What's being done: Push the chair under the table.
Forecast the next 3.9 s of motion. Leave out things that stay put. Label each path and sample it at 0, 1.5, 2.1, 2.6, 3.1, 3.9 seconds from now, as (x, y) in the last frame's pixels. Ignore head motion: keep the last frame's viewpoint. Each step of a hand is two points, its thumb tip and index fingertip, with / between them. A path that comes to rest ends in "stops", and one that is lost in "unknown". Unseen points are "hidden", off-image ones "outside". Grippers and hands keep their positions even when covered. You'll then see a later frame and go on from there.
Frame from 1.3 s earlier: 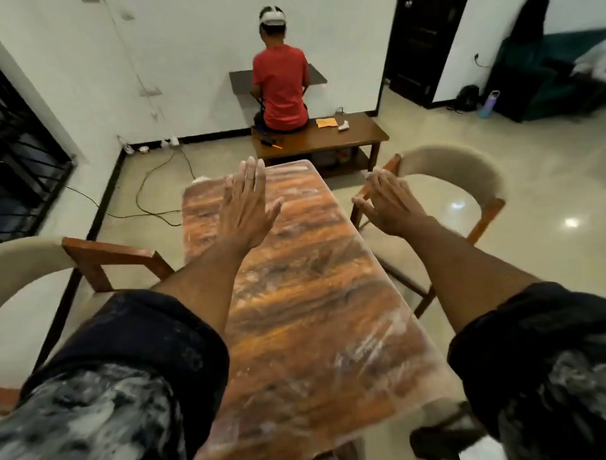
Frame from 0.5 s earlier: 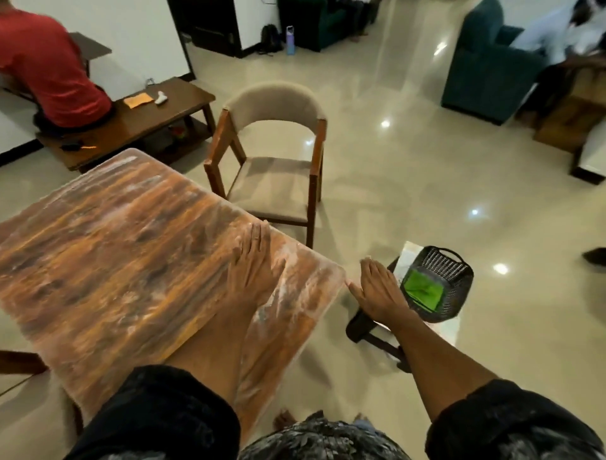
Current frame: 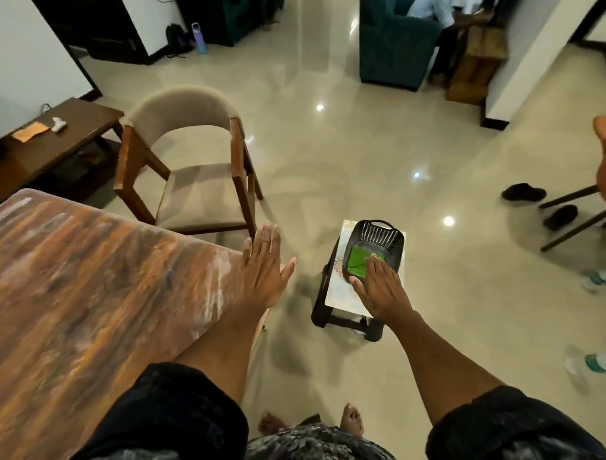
left hand: (291, 259)/(273, 230) (485, 234)/(466, 204) (537, 205)/(510, 179) (528, 182)/(499, 160) (493, 148)/(470, 136) (432, 114)/(409, 110)
right hand: (352, 276)/(369, 262) (517, 250)/(535, 241) (579, 217)/(589, 208) (567, 185)/(558, 183) (526, 146)/(530, 137) (459, 98)/(452, 97)

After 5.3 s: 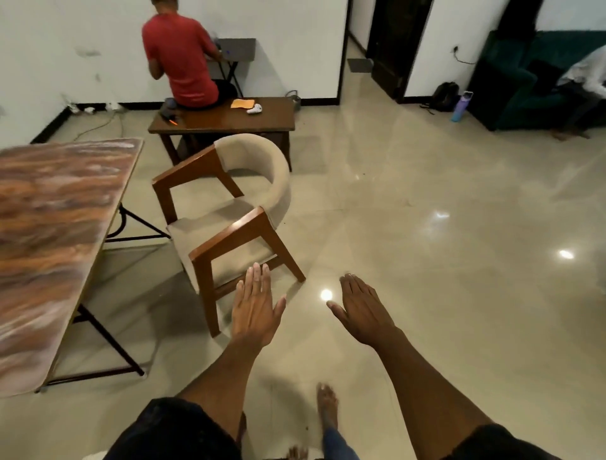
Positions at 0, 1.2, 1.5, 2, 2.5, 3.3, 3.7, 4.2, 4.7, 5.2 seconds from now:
left hand: (285, 293)/(263, 264) (267, 183)/(244, 182) (267, 174)/(247, 173) (261, 166)/(239, 169) (265, 167)/(242, 169) (253, 164)/(234, 166) (288, 148)/(263, 157) (282, 167)/(267, 161) (301, 198)/(283, 201) (278, 195)/(260, 201)
right hand: (328, 297)/(342, 283) (296, 194)/(301, 185) (299, 184)/(302, 174) (290, 165)/(290, 157) (277, 151)/(274, 151) (258, 143)/(251, 140) (272, 145)/(254, 146) (288, 143)/(269, 148) (294, 167)/(279, 167) (292, 165)/(274, 170)

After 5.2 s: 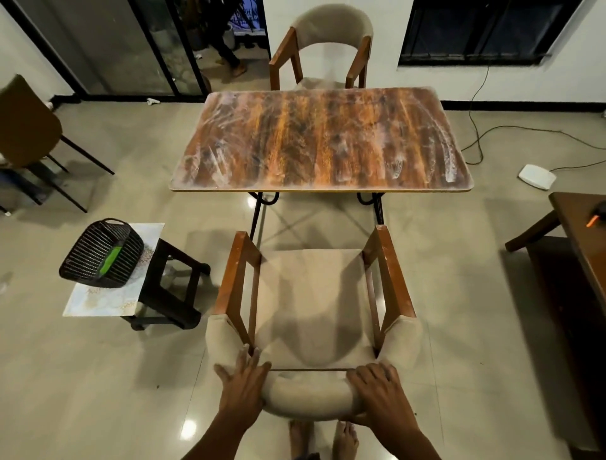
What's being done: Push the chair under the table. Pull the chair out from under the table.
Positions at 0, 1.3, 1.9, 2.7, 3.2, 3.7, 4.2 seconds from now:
wooden armchair with beige upholstery: (312, 318) (312, 274) (312, 271) (308, 265) (309, 212) stops
left hand: (266, 393)/(268, 357) (257, 320)/(234, 281) (258, 314)/(235, 277) (254, 300)/(237, 269) (406, 189)/(394, 148) (515, 155)/(498, 115) (517, 120)/(486, 98)
right hand: (342, 445)/(348, 396) (346, 333)/(346, 300) (341, 326)/(344, 296) (339, 319)/(345, 287) (508, 200)/(528, 187) (592, 161)/outside (585, 123)/(597, 113)

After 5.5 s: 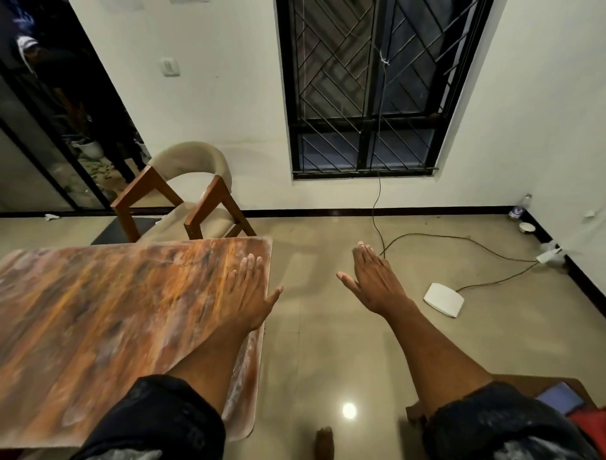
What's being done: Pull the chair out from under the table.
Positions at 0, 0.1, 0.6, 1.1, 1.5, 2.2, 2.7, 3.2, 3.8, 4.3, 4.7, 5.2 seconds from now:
left hand: (278, 283)/(255, 257) (283, 267)/(262, 252) (303, 207)/(284, 190) (297, 172)/(276, 161) (279, 161)/(258, 153) (253, 144)/(233, 142) (232, 143)/(212, 143) (228, 143)/(209, 144) (215, 147)/(199, 151) (201, 142)/(187, 158) (200, 136)/(191, 156) (218, 144)/(208, 158)
right hand: (340, 272)/(356, 254) (340, 257)/(355, 241) (341, 195)/(351, 184) (324, 160)/(327, 149) (307, 150)/(308, 141) (275, 130)/(275, 123) (249, 124)/(247, 119) (237, 124)/(233, 121) (211, 112)/(210, 119) (193, 125)/(184, 124) (191, 132)/(177, 137) (196, 145)/(177, 147)

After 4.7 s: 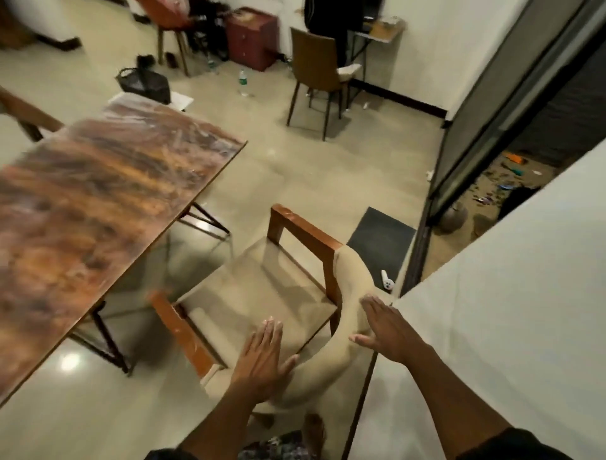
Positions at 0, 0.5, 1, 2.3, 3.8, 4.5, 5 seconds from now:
wooden armchair with beige upholstery: (270, 308) (273, 308) (277, 311) (243, 294) (249, 283) (240, 272) (249, 232)
left hand: (298, 352)/(278, 318) (308, 403)/(278, 360) (309, 394)/(284, 367) (296, 340)/(267, 331) (312, 308)/(271, 297) (296, 298)/(256, 288) (286, 266)/(236, 265)
right hand: (347, 334)/(360, 297) (363, 344)/(353, 296) (370, 321)/(345, 287) (323, 261)/(298, 246) (328, 262)/(306, 241) (314, 249)/(293, 232) (302, 199)/(286, 191)

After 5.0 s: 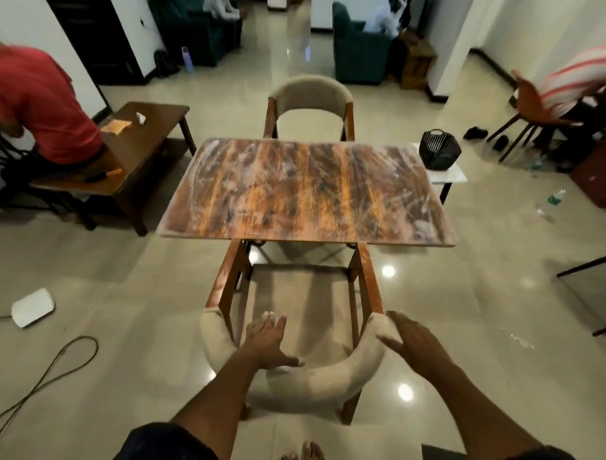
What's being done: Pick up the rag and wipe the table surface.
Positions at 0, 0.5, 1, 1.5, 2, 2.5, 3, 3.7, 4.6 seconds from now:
left hand: (302, 358)/(283, 309) (354, 194)/(342, 152) (471, 200)/(460, 162) (529, 204)/(519, 172) (554, 178)/(547, 150) (563, 149)/(548, 128) (550, 137)/(535, 120) (519, 122)/(505, 110) (472, 108)/(459, 102)
right hand: (375, 333)/(389, 312) (469, 171)/(487, 151) (574, 185)/(594, 168) outside outside (605, 149)/outside (580, 136)/(584, 133) (548, 116)/(551, 114) (486, 104)/(486, 105)

